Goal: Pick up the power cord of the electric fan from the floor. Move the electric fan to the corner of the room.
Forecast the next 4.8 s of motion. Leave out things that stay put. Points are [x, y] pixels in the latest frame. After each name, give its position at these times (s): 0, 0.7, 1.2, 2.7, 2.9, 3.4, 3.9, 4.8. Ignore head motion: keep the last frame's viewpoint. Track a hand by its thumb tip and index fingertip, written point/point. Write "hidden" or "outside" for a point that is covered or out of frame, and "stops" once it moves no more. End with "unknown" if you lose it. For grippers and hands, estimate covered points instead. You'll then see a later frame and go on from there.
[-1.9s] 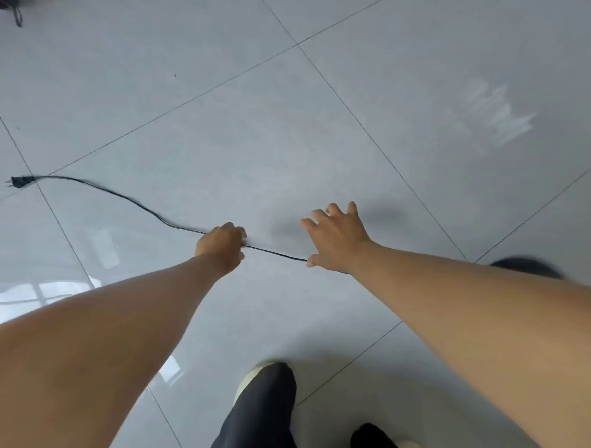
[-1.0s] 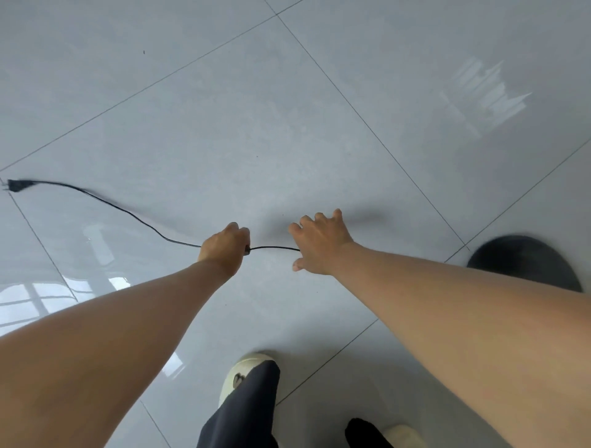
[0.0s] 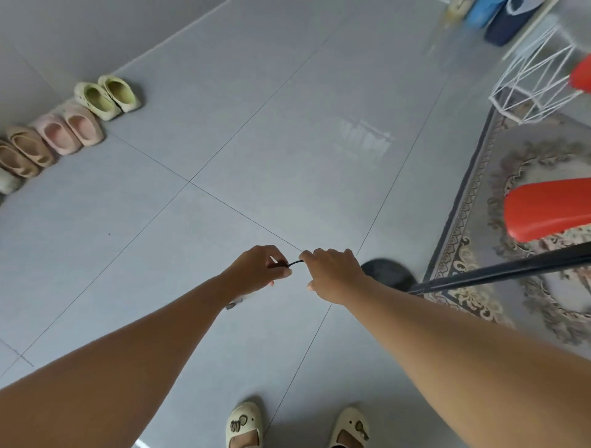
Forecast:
black power cord with plug: [283, 264] [463, 200] outside outside outside outside outside outside
standing fan with red blades and black base: [517, 268] [517, 268] [517, 268] outside outside outside outside outside
left hand: [290, 270]/[286, 270] [487, 219]/[464, 213] outside outside outside outside outside outside
right hand: [311, 275]/[305, 253] [470, 240]/[470, 196] outside outside outside outside outside outside

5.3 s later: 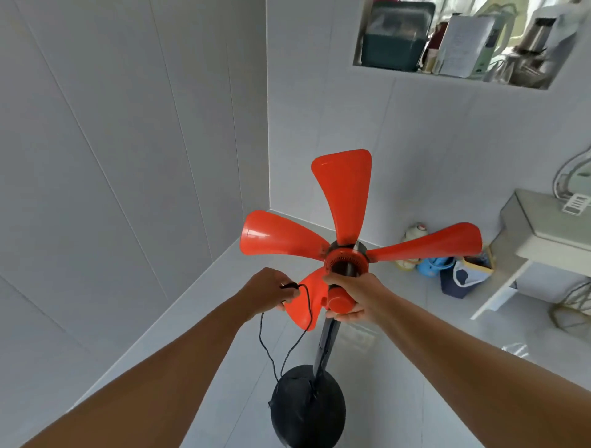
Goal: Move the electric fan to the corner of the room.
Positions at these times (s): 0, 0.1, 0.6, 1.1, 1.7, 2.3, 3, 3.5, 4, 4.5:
black power cord with plug: [291, 286] [290, 258] [283, 182] [264, 146] [267, 129] [265, 131] [267, 137] [264, 134] [264, 126] [263, 108]
standing fan with red blades and black base: [345, 270] [336, 227] [314, 136] [284, 104] [282, 88] [269, 90] [269, 100] [268, 100] [269, 91] [272, 74]
left hand: [296, 291]/[292, 296] [294, 263]/[290, 268] [287, 187]/[285, 186] [267, 149]/[266, 150] [269, 130]/[269, 132] [267, 130]/[268, 130] [268, 135]/[268, 138] [265, 132]/[264, 133] [266, 125]/[266, 128] [264, 105]/[262, 105]
right hand: [319, 282]/[334, 279] [315, 254]/[330, 256] [301, 178]/[311, 184] [282, 144]/[290, 146] [277, 125]/[282, 130] [269, 128]/[271, 132] [270, 135]/[270, 138] [266, 134]/[268, 137] [270, 126]/[273, 129] [269, 111]/[265, 113]

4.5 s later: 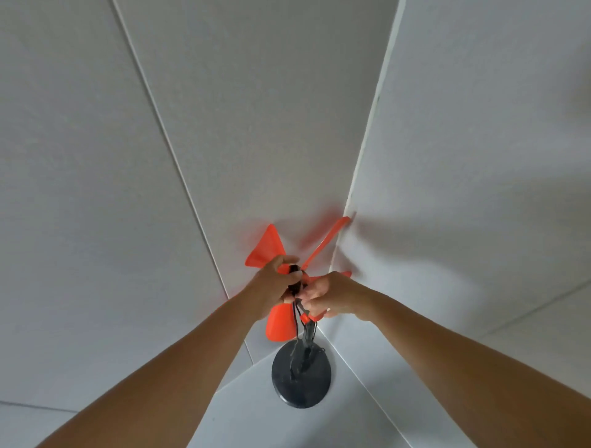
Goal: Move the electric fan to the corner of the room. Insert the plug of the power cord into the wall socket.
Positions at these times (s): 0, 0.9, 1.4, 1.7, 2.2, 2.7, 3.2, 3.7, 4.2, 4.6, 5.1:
black power cord with plug: [295, 281] [327, 257] [379, 169] [334, 202] [365, 161] [405, 89] [455, 16] outside outside outside outside
left hand: [301, 275]/[301, 262] [356, 220]/[350, 246] [371, 119]/[379, 131] [394, 107]/[381, 141] outside/[470, 30] outside outside outside outside unknown
right hand: [308, 307]/[299, 296] [354, 231]/[355, 239] [412, 229]/[406, 235] [427, 189]/[421, 195] [476, 40]/[476, 40] [538, 42]/[506, 56] outside outside unknown

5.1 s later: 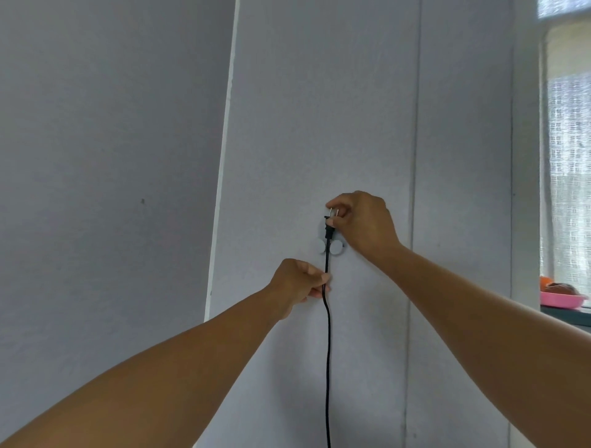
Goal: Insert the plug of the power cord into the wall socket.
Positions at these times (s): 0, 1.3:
black power cord with plug: [329, 328] [319, 337]
left hand: [329, 273]/[329, 278] [323, 286]/[315, 289]
right hand: [332, 218]/[329, 205] [329, 232]/[328, 219]

